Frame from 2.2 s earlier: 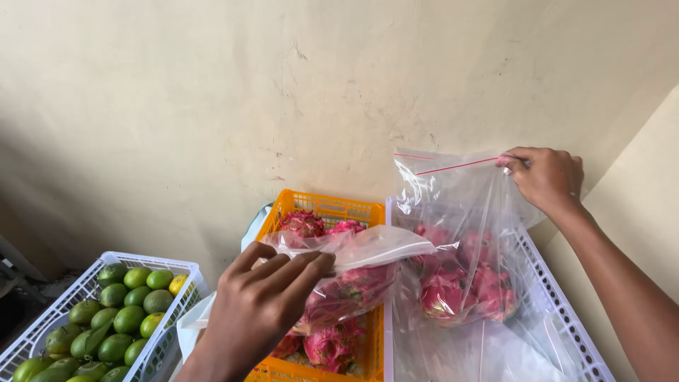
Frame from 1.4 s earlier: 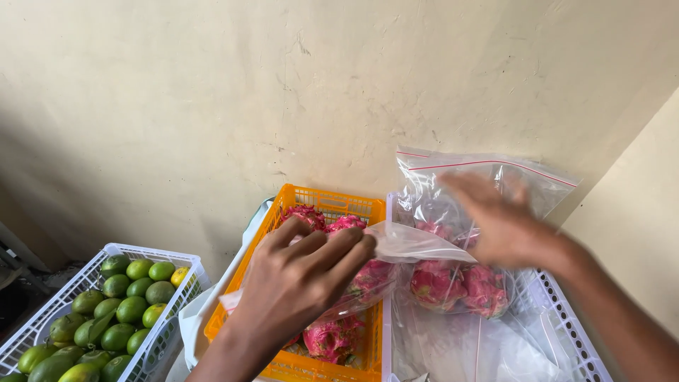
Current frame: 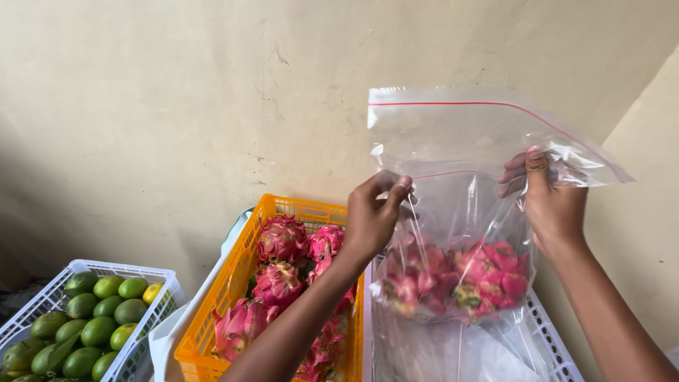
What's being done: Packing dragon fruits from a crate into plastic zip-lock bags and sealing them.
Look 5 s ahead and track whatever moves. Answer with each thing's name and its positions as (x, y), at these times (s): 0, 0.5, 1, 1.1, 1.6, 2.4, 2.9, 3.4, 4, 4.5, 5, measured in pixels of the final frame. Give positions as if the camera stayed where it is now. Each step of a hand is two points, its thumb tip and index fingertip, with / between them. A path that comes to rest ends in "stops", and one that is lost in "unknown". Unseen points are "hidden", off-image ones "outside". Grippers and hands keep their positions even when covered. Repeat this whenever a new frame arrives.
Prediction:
left hand: (410, 179)/(410, 194) (425, 198)/(403, 177) (459, 265)/(440, 200) (457, 268)/(428, 200) (445, 232)/(427, 215) (420, 212)/(409, 190) (412, 224)/(423, 214) (412, 216)/(414, 200) (419, 226)/(424, 220) (440, 287)/(427, 211) (438, 278)/(430, 216)
right hand: (534, 144)/(512, 167) (486, 187)/(499, 180) (468, 215)/(475, 202) (469, 216)/(471, 209) (487, 212)/(488, 207) (504, 205)/(526, 197) (519, 216)/(517, 203) (503, 220)/(511, 216) (504, 228)/(510, 234) outside/(447, 366) outside

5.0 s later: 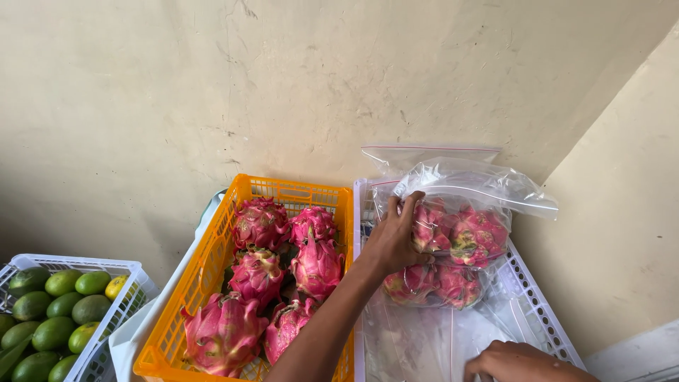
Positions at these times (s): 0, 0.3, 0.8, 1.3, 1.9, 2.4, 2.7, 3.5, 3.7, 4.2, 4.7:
clear zip-lock bag: (488, 345) (520, 369) hidden hidden (568, 292) (485, 227) (455, 285) (484, 323) (472, 327) (465, 335) (451, 330)
left hand: (431, 264)/(423, 196) (431, 263)/(423, 195) (424, 264)/(418, 194) (443, 238)/(422, 186) (479, 359)/(495, 351) (414, 194)/(417, 198) (457, 249)/(426, 247) (470, 319)/(474, 324) (476, 318)/(467, 321) (478, 353)/(472, 344) (474, 343)/(480, 342)
right hand: outside (520, 347)/(519, 354) unknown

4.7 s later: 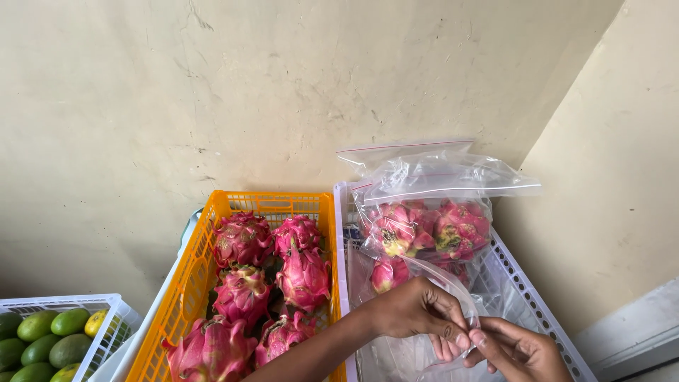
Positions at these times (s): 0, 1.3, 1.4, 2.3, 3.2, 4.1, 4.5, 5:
clear zip-lock bag: (440, 329) (434, 338) (434, 341) (439, 345) (443, 344) (444, 344) (437, 347) (432, 339)
left hand: (463, 341)/(469, 339) (452, 326)/(434, 335) (450, 326)/(429, 331) (467, 350)/(484, 284) (439, 306)/(434, 314) (453, 303)/(428, 322) (452, 306)/(436, 335) (448, 298)/(420, 319)
right hand: (473, 339)/(462, 327) (459, 319)/(462, 310) (464, 314)/(461, 312) (463, 320)/(451, 317) (462, 311)/(460, 339) (462, 317)/(462, 343) (461, 318)/(466, 349) (470, 314)/(470, 349)

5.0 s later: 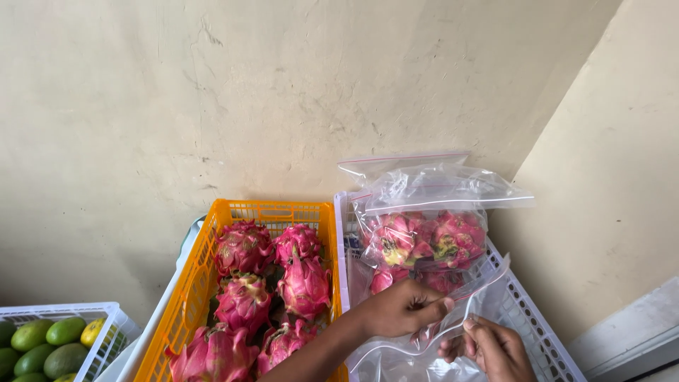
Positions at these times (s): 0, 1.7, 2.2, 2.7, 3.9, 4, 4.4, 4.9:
clear zip-lock bag: (435, 345) (437, 310) (452, 315) (444, 307) (308, 317) (303, 308) (280, 296) (300, 314)
left hand: (452, 305)/(425, 325) (385, 246)/(375, 244) (446, 322)/(448, 282) (402, 252)/(396, 260) (287, 325)/(265, 291) (294, 317)/(269, 289) (261, 297)/(211, 279) (283, 302)/(273, 291)

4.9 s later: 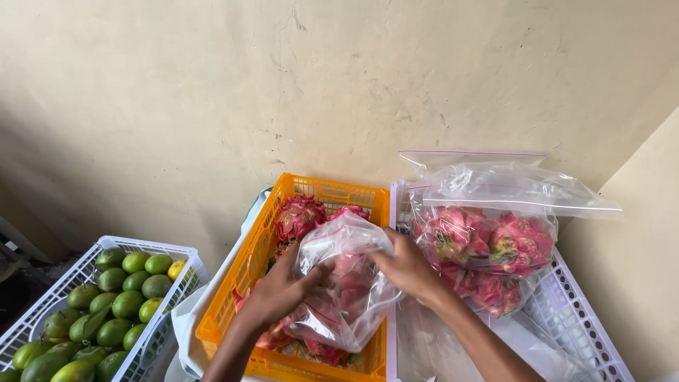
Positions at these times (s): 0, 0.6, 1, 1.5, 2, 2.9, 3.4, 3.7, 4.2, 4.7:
clear zip-lock bag: (346, 280) (340, 276) (340, 272) (330, 271) (331, 293) (330, 286) (333, 279) (331, 281) (333, 283) (332, 289)
dark pink dragon fruit: (300, 219) (300, 219) (300, 219) (300, 219) (300, 219) (300, 219) (302, 214) (302, 215) (308, 200) (346, 182)
left hand: (334, 263)/(325, 256) (342, 240)/(320, 214) (339, 252)/(322, 238) (326, 260)/(319, 225) (333, 276)/(318, 250) (321, 217)/(312, 216) (324, 235)/(308, 196) (311, 224)/(299, 203) (328, 221)/(301, 182) (331, 193)/(337, 143)
right hand: (361, 248)/(385, 224) (343, 261)/(340, 258) (333, 267)/(350, 215) (320, 312)/(329, 226) (314, 338)/(319, 241) (314, 330)/(314, 244) (314, 326)/(317, 242) (306, 315)/(315, 247) (359, 241)/(359, 211) (369, 228)/(371, 226)

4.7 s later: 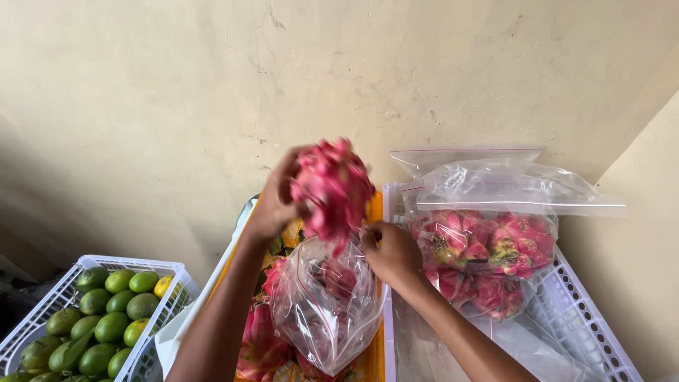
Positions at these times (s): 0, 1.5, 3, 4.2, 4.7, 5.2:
clear zip-lock bag: (327, 301) (326, 303) (316, 298) (312, 292) (319, 270) (316, 267)
dark pink dragon fruit: (332, 192) (335, 273) (318, 266) (320, 281) (320, 277) (313, 274)
large pink dragon fruit: (261, 344) (261, 344) (261, 344) (261, 344) (247, 344) (250, 340)
left hand: (316, 204)/(321, 148) (302, 271)/(290, 250) (330, 348)/(327, 327) (301, 370)/(283, 350) (268, 262)/(284, 266) (263, 256)/(281, 254)
right hand: (362, 235)/(365, 232) (338, 306)/(327, 239) (311, 297)/(337, 254) (287, 322)/(267, 316) (260, 364)/(229, 350) (260, 362)/(220, 331)

